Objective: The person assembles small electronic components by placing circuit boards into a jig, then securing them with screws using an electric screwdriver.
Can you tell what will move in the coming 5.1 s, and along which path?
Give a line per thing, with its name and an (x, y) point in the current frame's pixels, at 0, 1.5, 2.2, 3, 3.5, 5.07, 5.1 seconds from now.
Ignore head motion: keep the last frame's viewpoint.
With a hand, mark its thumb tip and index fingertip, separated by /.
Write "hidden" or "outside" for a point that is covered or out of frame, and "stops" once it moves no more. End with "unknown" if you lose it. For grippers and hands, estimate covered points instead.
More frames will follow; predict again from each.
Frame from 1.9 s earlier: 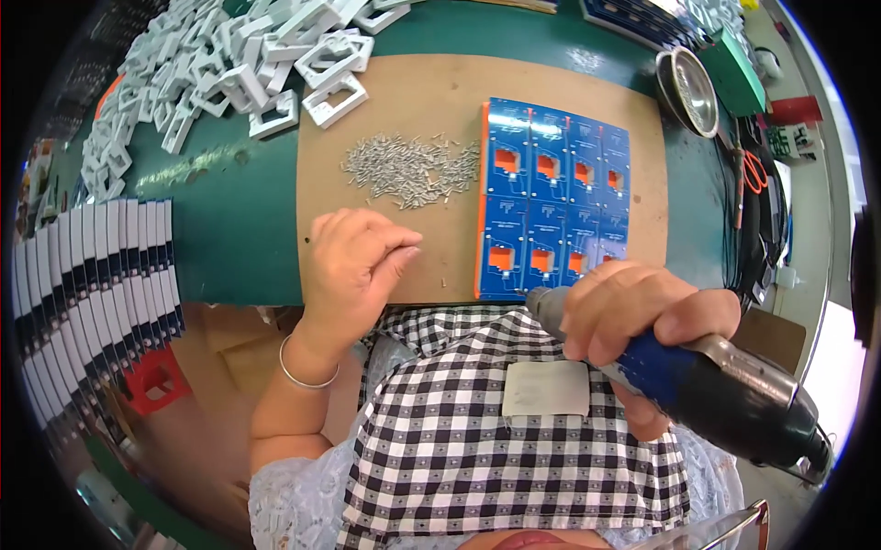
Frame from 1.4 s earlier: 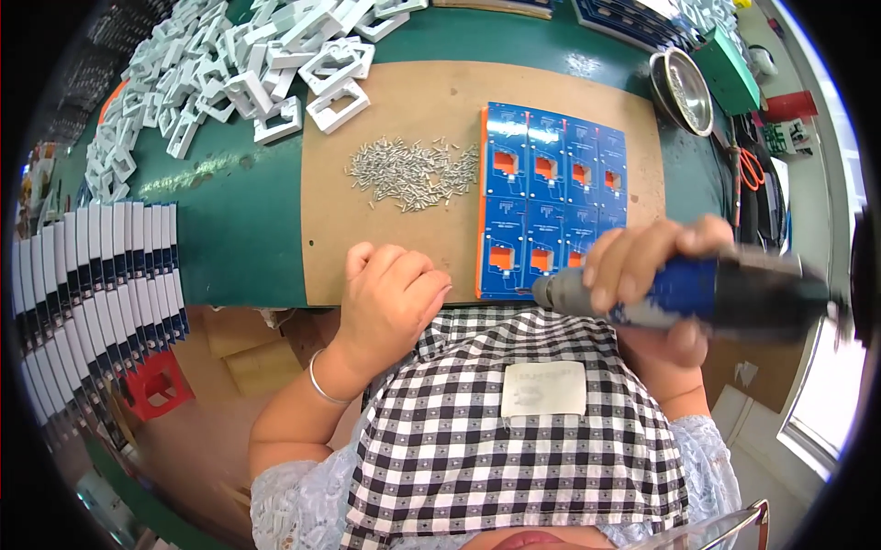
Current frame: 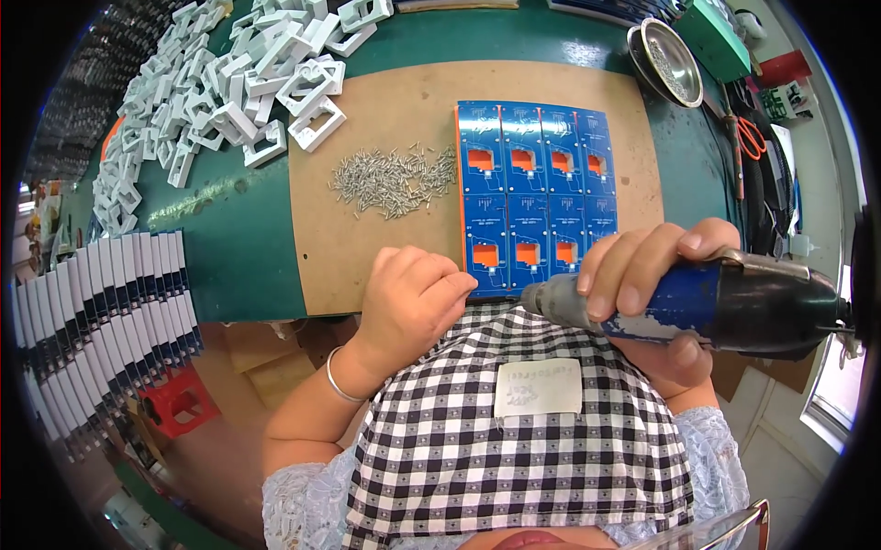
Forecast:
blue and black electric screwdriver: (686, 301) (537, 348) (680, 237) (715, 259) (699, 186) hidden hidden
blue circuit board panel: (540, 195) (540, 195) (540, 195) (540, 195) (540, 195) (536, 237) (526, 228)
left hand: (455, 291)/(466, 283) (481, 301)/(477, 255) (502, 273)/(489, 275) (550, 296)/(533, 322) (432, 267)/(427, 275) (365, 224)/(445, 183) (390, 209)/(449, 178)
right hand: (688, 372)/(697, 224) (508, 428)/(530, 295) (744, 233)/(715, 168) (767, 248)/(748, 192) (696, 161)/(694, 157) (626, 327)/(613, 338) (616, 332)/(594, 356)

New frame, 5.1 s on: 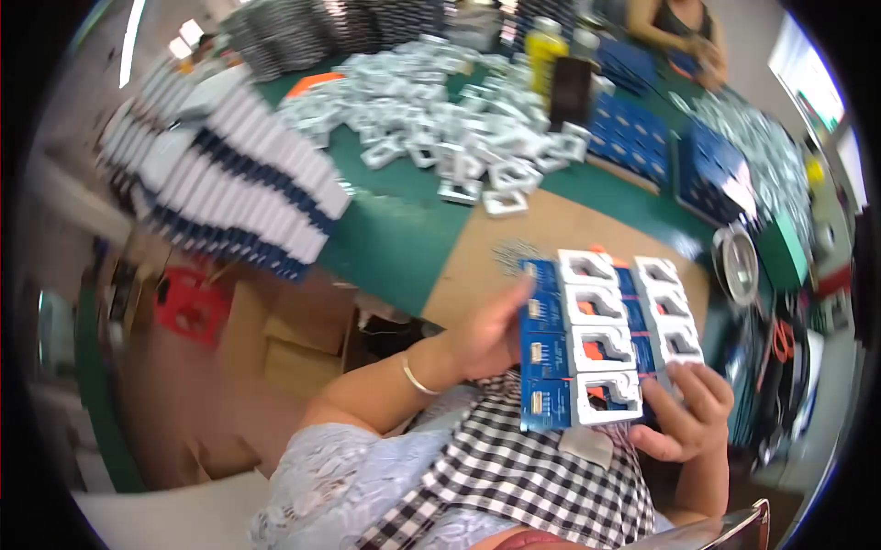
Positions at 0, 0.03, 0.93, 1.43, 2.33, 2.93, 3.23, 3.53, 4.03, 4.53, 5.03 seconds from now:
blue circuit board panel: (606, 340) (601, 333) (169, 123) (162, 120) hidden hidden hidden hidden hidden hidden hidden
white plastic frame: hidden hidden hidden hidden (515, 143) (541, 323) (526, 329) (525, 333) (516, 321) hidden hidden
white plastic frame: hidden hidden hidden hidden (484, 143) (462, 275) (480, 332) (478, 323) (490, 313) (496, 319) (497, 312)
white plastic frame: hidden hidden hidden hidden hidden (409, 175) (409, 175) (409, 175) (409, 175) (405, 182) (466, 305)
left hand: (518, 279)/(566, 285) (533, 280)/(569, 283) (102, 164)/(114, 155) (98, 190)/(103, 200) (481, 162)/(492, 153) (456, 280)/(454, 266) (466, 297)/(468, 284) (478, 343)/(484, 297) (501, 341)/(501, 286) (409, 194)/(399, 182) (469, 278)/(469, 288)
right hand: (640, 418)/(633, 410) (632, 421)/(616, 421) (626, 375)/(631, 349) (626, 390)/(636, 366) (527, 144)/(515, 125) (539, 330)/(539, 296) (519, 353)/(527, 302) (516, 355)/(529, 303) (503, 346)/(520, 288) (497, 344)/(503, 294) (496, 340)/(505, 288)

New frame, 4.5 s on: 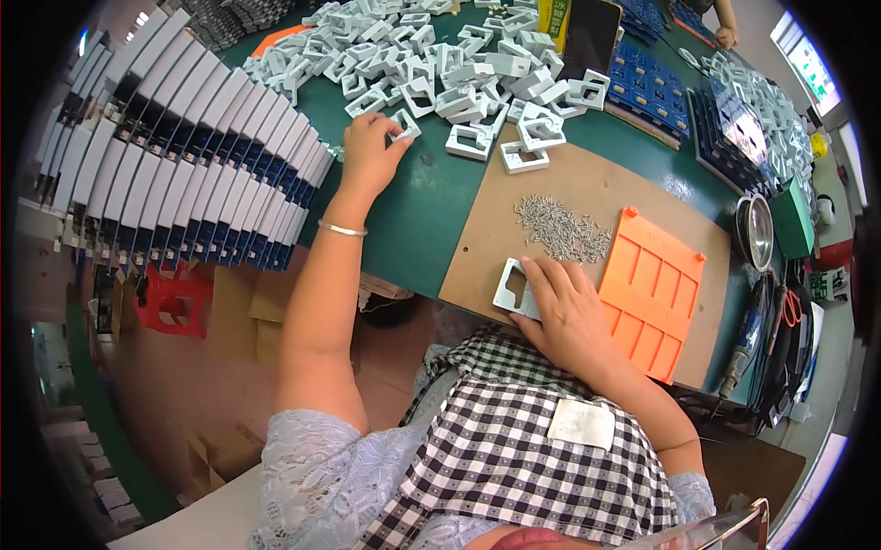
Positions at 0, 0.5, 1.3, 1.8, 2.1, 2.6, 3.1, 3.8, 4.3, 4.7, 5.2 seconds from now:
white plastic frame: (519, 287) (520, 280) (579, 286) (687, 286) (721, 290) (660, 276) (661, 277) (672, 281) stops
white plastic frame: (401, 128) (483, 272) (553, 277) (668, 275) (704, 273) (642, 262) (642, 264) (651, 269) stops
white plastic frame: hidden hidden (460, 144) (627, 262) (626, 252) (626, 253) (627, 253) hidden hidden (629, 256) (629, 251)
left hand: (405, 143)/(393, 128) (486, 240)/(484, 251) (445, 146)/(442, 148) (640, 250)/(631, 247) (622, 251)/(625, 232) (604, 270)/(623, 226) (606, 274)/(630, 232) (617, 296)/(650, 238) (612, 301)/(646, 246) (604, 279)/(633, 231) (591, 253)/(611, 205)
right hand: (520, 317)/(528, 259) (518, 311)/(530, 251) (553, 311)/(577, 252) (660, 300)/(685, 261) (690, 299)/(717, 264) (632, 289)/(655, 248) (630, 285)/(655, 243) (659, 293)/(692, 249) (655, 301)/(674, 254) (666, 304)/(682, 257) (647, 288)/(659, 246)

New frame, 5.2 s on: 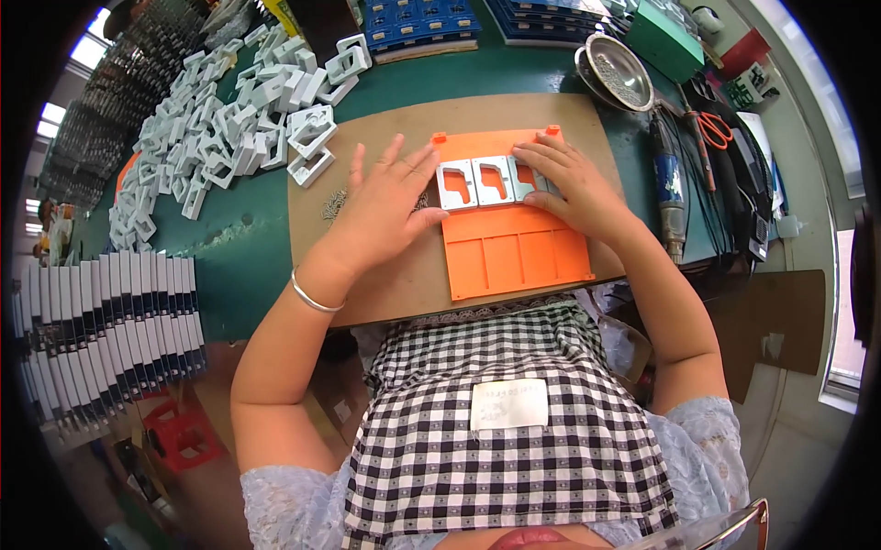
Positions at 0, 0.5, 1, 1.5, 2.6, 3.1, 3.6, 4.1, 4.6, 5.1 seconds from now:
white plastic frame: (311, 129) (311, 129) (302, 145) (315, 291) (333, 289) (334, 291) (334, 290) hidden hidden hidden
white plastic frame: (311, 166) (311, 166) (317, 170) (262, 297) (311, 297) (317, 302) (311, 294) (319, 291) (341, 287) (339, 287)
left hand: (436, 209)/(429, 151) (408, 207)/(399, 150) (327, 191)/(314, 173) (258, 275)/(271, 286) (339, 329)/(301, 253) (324, 324)/(336, 278) (350, 316)/(309, 252) (301, 287)/(289, 236) (281, 165)/(263, 139) (264, 208)/(253, 200)
right hand: (525, 202)/(515, 153) (552, 174)/(539, 130) (338, 137)/(300, 133) (322, 295)/(316, 262) (376, 311)/(315, 238) (378, 309)/(319, 237) (371, 313)/(322, 236) (359, 313)/(315, 254) (372, 311)/(336, 258) (372, 310)/(333, 256)

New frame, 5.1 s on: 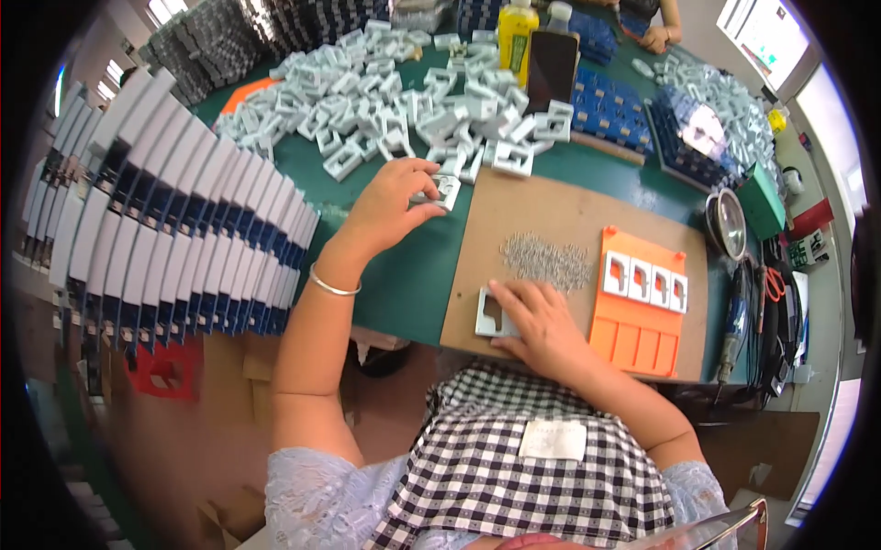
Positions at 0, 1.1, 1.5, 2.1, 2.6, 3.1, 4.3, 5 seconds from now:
white plastic frame: (496, 312) (497, 313) (497, 317) (581, 315) (644, 346) (645, 342) hidden (634, 353)
white plastic frame: (438, 191) (442, 301) (471, 310) (559, 308) (625, 342) (629, 337) (638, 354) (623, 349)
white plastic frame: hidden (443, 164) (443, 164) (446, 159) (609, 339) (616, 345) (627, 351) (605, 348)
left hand: (436, 207)/(429, 194) (418, 307)/(455, 292) (453, 292)/(485, 273) (459, 173)/(436, 136) (585, 373)/(613, 314) (605, 368)/(631, 306) (603, 400)/(631, 342) (591, 373)/(614, 320)
right hand: (498, 342)/(492, 283) (503, 342)/(503, 270) (481, 350)/(489, 278) (569, 336)/(581, 280) (625, 368)/(640, 319) (621, 370)/(646, 310) unknown

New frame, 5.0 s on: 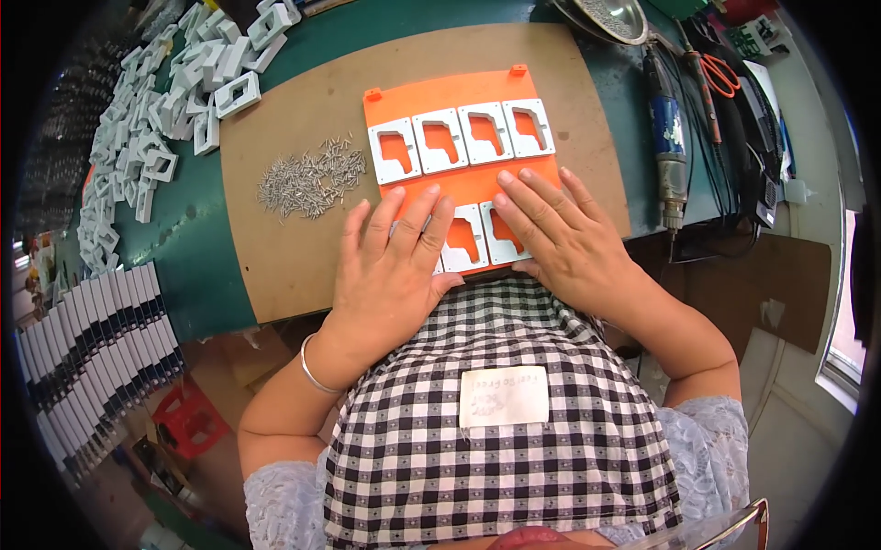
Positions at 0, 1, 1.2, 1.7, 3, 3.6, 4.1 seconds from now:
blue circuit board panel: hidden outside outside outside (348, 108) (455, 83) (467, 174)
white plastic frame: (434, 250) (420, 256) (416, 258) (416, 258) (416, 258) (416, 258) hidden
left hand: (452, 276)/(445, 202) (455, 307)/(479, 231) (427, 230)/(443, 161) (385, 232)/(394, 191) (351, 115)/(475, 101) (357, 157)/(330, 90) (398, 240)/(361, 176)
right hand: (518, 263)/(501, 192) (522, 242)/(506, 164) outside outside outside (571, 158)/(574, 93) (554, 218)/(558, 164)

